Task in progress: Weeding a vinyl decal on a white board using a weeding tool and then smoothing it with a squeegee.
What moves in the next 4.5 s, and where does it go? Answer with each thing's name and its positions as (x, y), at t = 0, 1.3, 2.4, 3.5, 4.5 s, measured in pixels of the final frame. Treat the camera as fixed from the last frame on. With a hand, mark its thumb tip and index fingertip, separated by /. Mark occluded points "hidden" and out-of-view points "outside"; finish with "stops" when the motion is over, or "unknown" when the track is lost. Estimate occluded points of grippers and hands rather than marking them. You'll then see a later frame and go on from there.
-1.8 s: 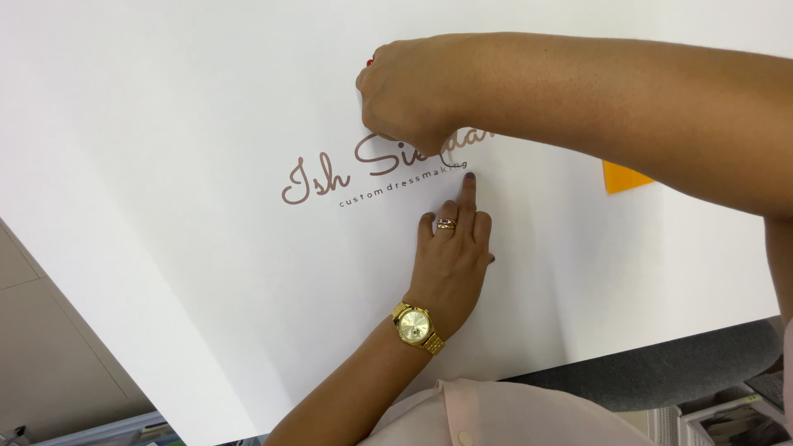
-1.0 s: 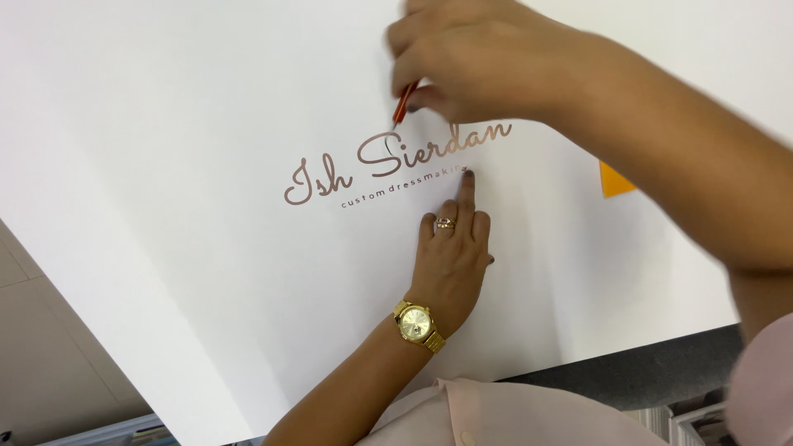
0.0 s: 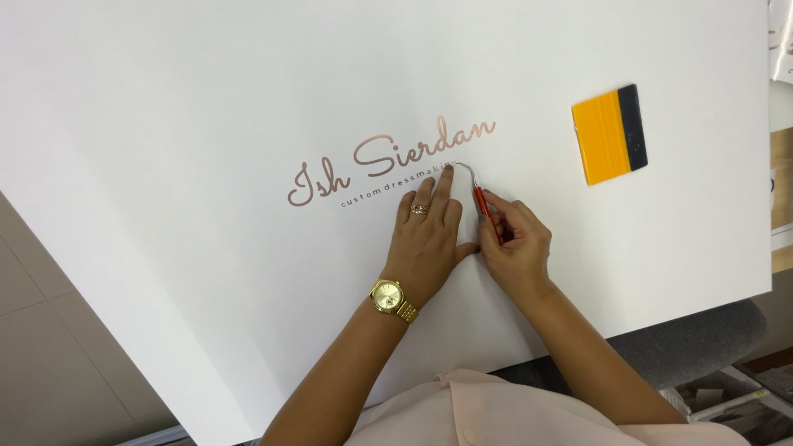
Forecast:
left hand: (473, 249)/(449, 217) (471, 250)/(458, 223) (475, 253)/(460, 231) stops

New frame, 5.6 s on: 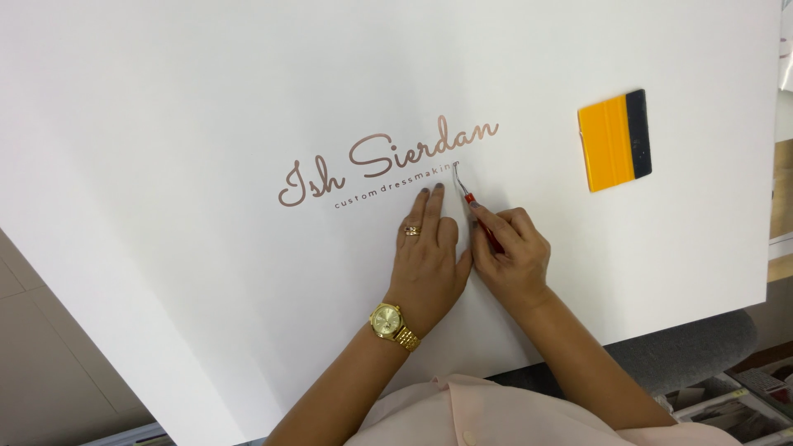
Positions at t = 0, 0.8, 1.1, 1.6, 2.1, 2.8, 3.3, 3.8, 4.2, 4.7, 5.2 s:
red-handled weeding hook tool: (475, 207) (472, 211) (473, 216) (506, 169) (504, 166) (504, 169) (493, 197) (477, 210) (472, 211) stops
left hand: (469, 247)/(449, 241) (445, 164)/(428, 164) (444, 166)/(427, 160) (457, 189)/(439, 199) (473, 229)/(460, 220) (475, 228)/(461, 217) (463, 232)/(450, 232) (450, 237)/(449, 238) (457, 235)/(451, 238) (460, 235)/(452, 236) (461, 234)/(454, 228)
right hand: (482, 220)/(472, 207) (477, 224)/(470, 211) (478, 226)/(476, 209) (528, 178)/(513, 165) (524, 171)/(509, 164) (524, 176)/(508, 166) (505, 219)/(500, 191) (482, 233)/(480, 204) (475, 235)/(478, 206) stops

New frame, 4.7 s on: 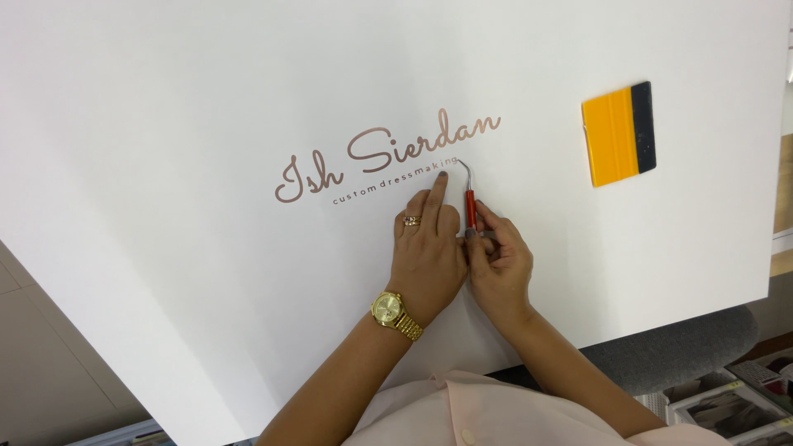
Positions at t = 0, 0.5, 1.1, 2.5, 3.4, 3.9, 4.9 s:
red-handled weeding hook tool: (471, 208) (469, 208) (470, 208) (473, 209) (515, 177) (518, 178) (463, 180)
left hand: (461, 233)/(453, 233) (462, 231)/(455, 225) (465, 226)/(456, 219) (468, 227)/(459, 213) (455, 245)/(460, 239) (471, 234)/(467, 212) (435, 246)/(424, 234)
right hand: (475, 233)/(480, 205) (474, 233)/(478, 205) (474, 233)/(478, 206) (476, 233)/(480, 206) (524, 197)/(519, 172) (530, 190)/(520, 172) (474, 186)/(459, 173)

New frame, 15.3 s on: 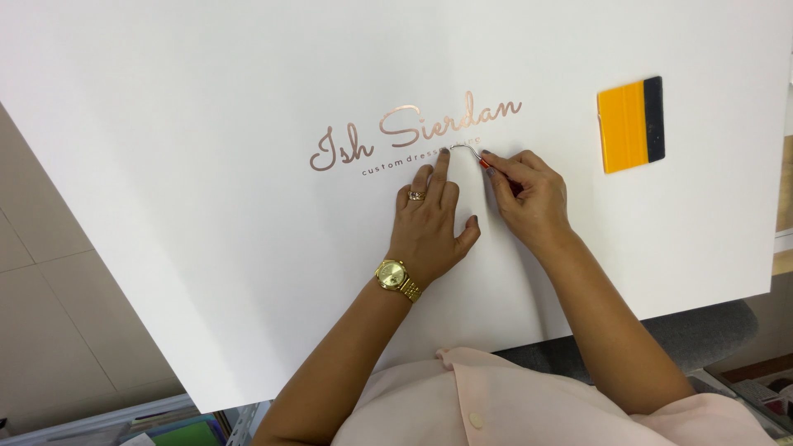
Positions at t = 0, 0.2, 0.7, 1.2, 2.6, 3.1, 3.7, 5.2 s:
red-handled weeding hook tool: (487, 164) (487, 164) (487, 164) (488, 166) (480, 170) (476, 198) (481, 215) (487, 163)
left hand: (470, 220)/(452, 205) (469, 221)/(452, 206) (470, 221)/(453, 203) (442, 136)/(426, 129) (441, 136)/(417, 82) (448, 155)/(438, 138) (435, 195)/(431, 217) (464, 217)/(453, 194)
right hand: (496, 171)/(486, 158) (496, 171)/(485, 158) (497, 173)/(485, 159) (497, 174)/(488, 159) (498, 177)/(479, 169) (485, 196)/(477, 196) (481, 214)/(476, 211) (497, 172)/(486, 158)

